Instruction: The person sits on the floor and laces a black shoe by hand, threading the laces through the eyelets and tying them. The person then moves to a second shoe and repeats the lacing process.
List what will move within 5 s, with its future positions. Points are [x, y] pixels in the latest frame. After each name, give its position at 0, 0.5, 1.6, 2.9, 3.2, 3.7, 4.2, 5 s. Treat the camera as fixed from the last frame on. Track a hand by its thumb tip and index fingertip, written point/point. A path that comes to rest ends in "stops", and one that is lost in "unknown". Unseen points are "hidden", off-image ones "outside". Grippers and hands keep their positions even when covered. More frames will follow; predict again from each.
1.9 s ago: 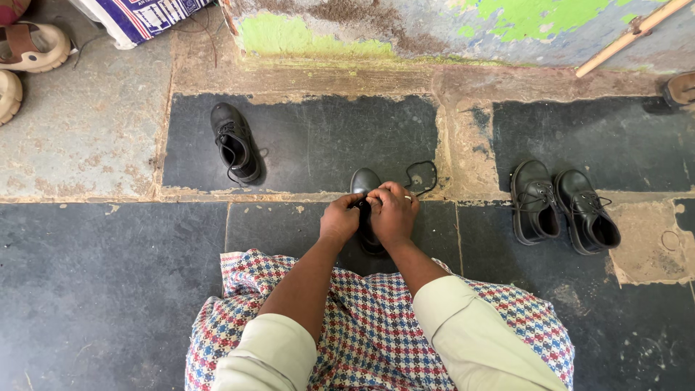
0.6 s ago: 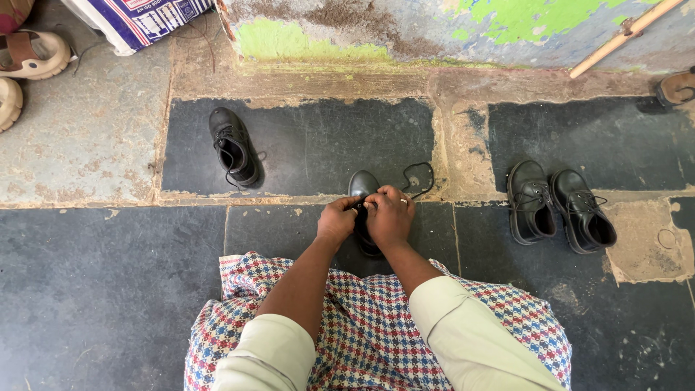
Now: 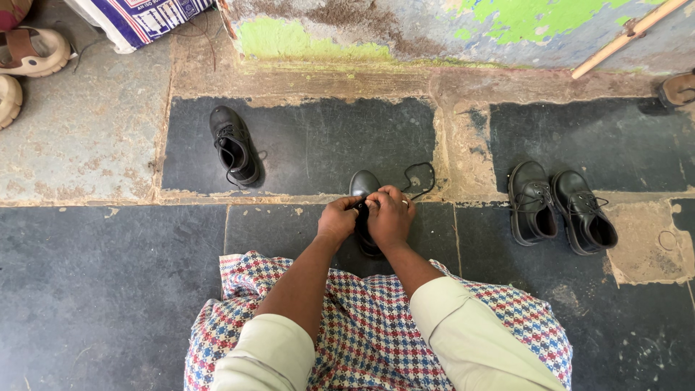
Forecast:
right hand: [367, 203]/[370, 201] [367, 204]/[369, 202] [369, 205]/[371, 202] [378, 212]/[375, 208] [368, 215]/[370, 214] [387, 201]/[388, 201] [367, 202]/[365, 200] [373, 207]/[378, 207]

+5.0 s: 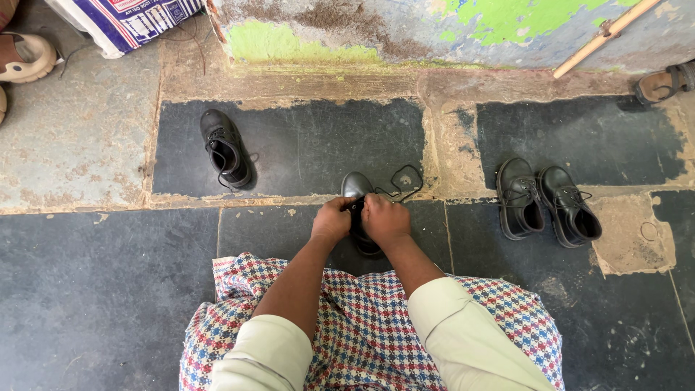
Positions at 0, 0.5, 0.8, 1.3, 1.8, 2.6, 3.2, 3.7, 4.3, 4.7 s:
black leather shoe: [358, 213] [359, 213] [361, 212] [360, 210] [359, 210] [363, 223] [363, 231] [370, 228] stops
black shoelace: [402, 189] [402, 189] [403, 188] [404, 188] [402, 188] [362, 204] [344, 221] [350, 209] [354, 208] [345, 212]
left hand: [348, 212]/[354, 201] [348, 212]/[354, 201] [349, 212]/[354, 202] [352, 199]/[349, 201] [353, 203]/[350, 201] [311, 171]/[317, 174] [272, 172]/[279, 177] [287, 174]/[291, 178] [273, 156]/[279, 157] [284, 140]/[289, 140]
right hand: [366, 206]/[372, 206] [366, 204]/[370, 204] [365, 205]/[372, 206] [366, 204]/[365, 202] [364, 205]/[365, 204] [374, 229]/[392, 216] [392, 206]/[395, 209] [404, 219]/[400, 217] [420, 172]/[420, 171] [413, 157]/[413, 157]

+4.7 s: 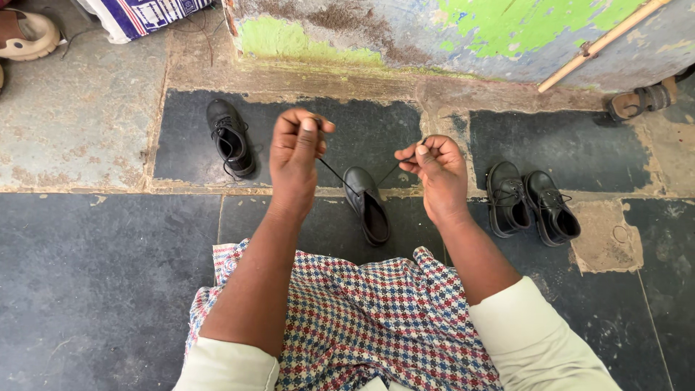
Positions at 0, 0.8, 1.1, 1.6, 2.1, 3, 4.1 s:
black leather shoe: [366, 205] [366, 205] [366, 205] [366, 205] [366, 205] [365, 228] [366, 203]
black shoelace: [358, 192] [393, 177] [403, 160] [402, 165] [406, 167] hidden [376, 187]
left hand: [309, 120]/[313, 120] [382, 160]/[386, 157] [397, 167]/[397, 158] [397, 169]/[400, 155] [408, 164]/[405, 160] [416, 146]/[413, 143] [402, 179]/[403, 173]
right hand: [421, 146]/[422, 146] [420, 163]/[415, 154] [413, 167]/[410, 160] [409, 171]/[409, 165] [409, 168]/[410, 164] [372, 228]/[385, 246] [405, 185]/[401, 176]

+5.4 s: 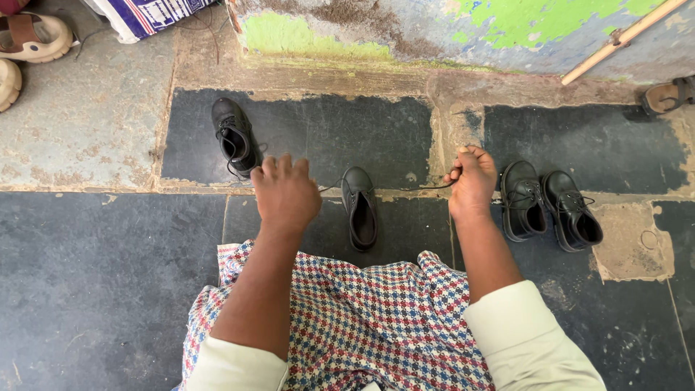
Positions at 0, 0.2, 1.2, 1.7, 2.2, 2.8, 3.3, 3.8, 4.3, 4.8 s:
black shoelace: [358, 192] [357, 191] [325, 194] [321, 195] [319, 196] [314, 195] [321, 194] [348, 195] [355, 197] [367, 193]
left hand: [308, 180]/[300, 165] [329, 203]/[326, 189] [360, 260]/[355, 220] [353, 256]/[350, 240] [342, 237]/[340, 236] [355, 202]/[348, 194] [361, 214]/[354, 196] [358, 210]/[353, 201] [359, 211]/[350, 197] [365, 209]/[367, 204]
right hand: [461, 151]/[463, 149] [434, 156]/[436, 153] [367, 192]/[362, 191] [359, 192]/[347, 178] [358, 194]/[339, 185] [355, 197]/[330, 171] [362, 195]/[342, 171] [364, 218]/[365, 208] [365, 210]/[369, 208] [373, 210]/[379, 206]

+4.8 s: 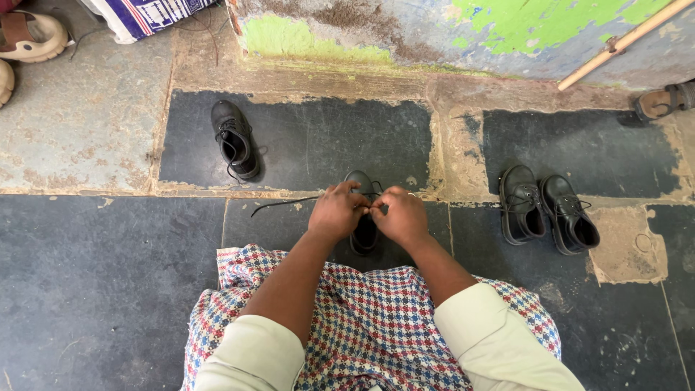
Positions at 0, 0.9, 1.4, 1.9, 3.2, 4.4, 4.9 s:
black shoelace: [366, 195] [370, 199] [367, 194] [366, 197] [371, 205] [363, 196] [379, 205]
left hand: [365, 212]/[366, 206] [368, 208]/[366, 205] [366, 207]/[364, 206] [367, 209]/[366, 206] [343, 198]/[332, 176] [350, 217]/[334, 208] [348, 205]/[341, 174]
right hand: [372, 212]/[378, 208] [373, 216]/[375, 213] [371, 216]/[371, 217] [376, 215]/[375, 204] [426, 185]/[420, 193] [516, 187]/[509, 201] [497, 177]/[497, 181]

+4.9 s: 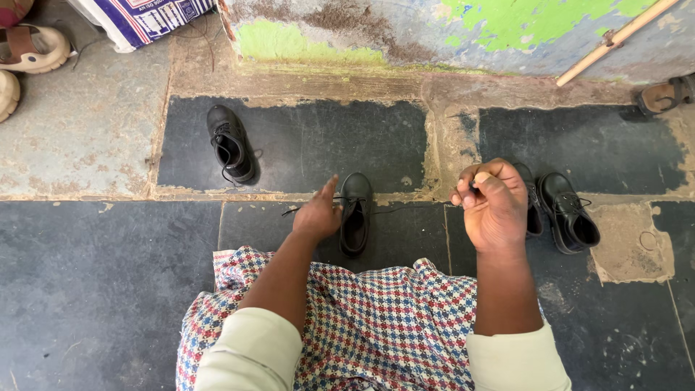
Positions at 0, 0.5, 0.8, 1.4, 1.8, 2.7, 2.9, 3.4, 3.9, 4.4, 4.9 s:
black shoelace: [364, 206] [366, 209] [350, 200] [339, 198] [339, 203] [365, 205] [366, 200] [343, 203] [356, 204] [358, 204] [349, 202]
left hand: [341, 207]/[334, 176] [336, 204]/[326, 206] [333, 203]/[322, 205] [315, 198]/[301, 197] [320, 206]/[309, 206] [343, 172]/[352, 165] [346, 177]/[356, 169] [300, 220]/[299, 217] [341, 200]/[341, 184] [357, 208]/[359, 197] [339, 179]/[337, 177]
right hand: [481, 177]/[481, 181] [419, 178]/[424, 181] [358, 227]/[381, 210] [371, 220]/[380, 199] [366, 221]/[378, 200] [466, 161]/[467, 152] [459, 165]/[459, 154] [394, 181]/[391, 175] [376, 194]/[373, 186] [364, 199]/[363, 196] [423, 181]/[425, 179]

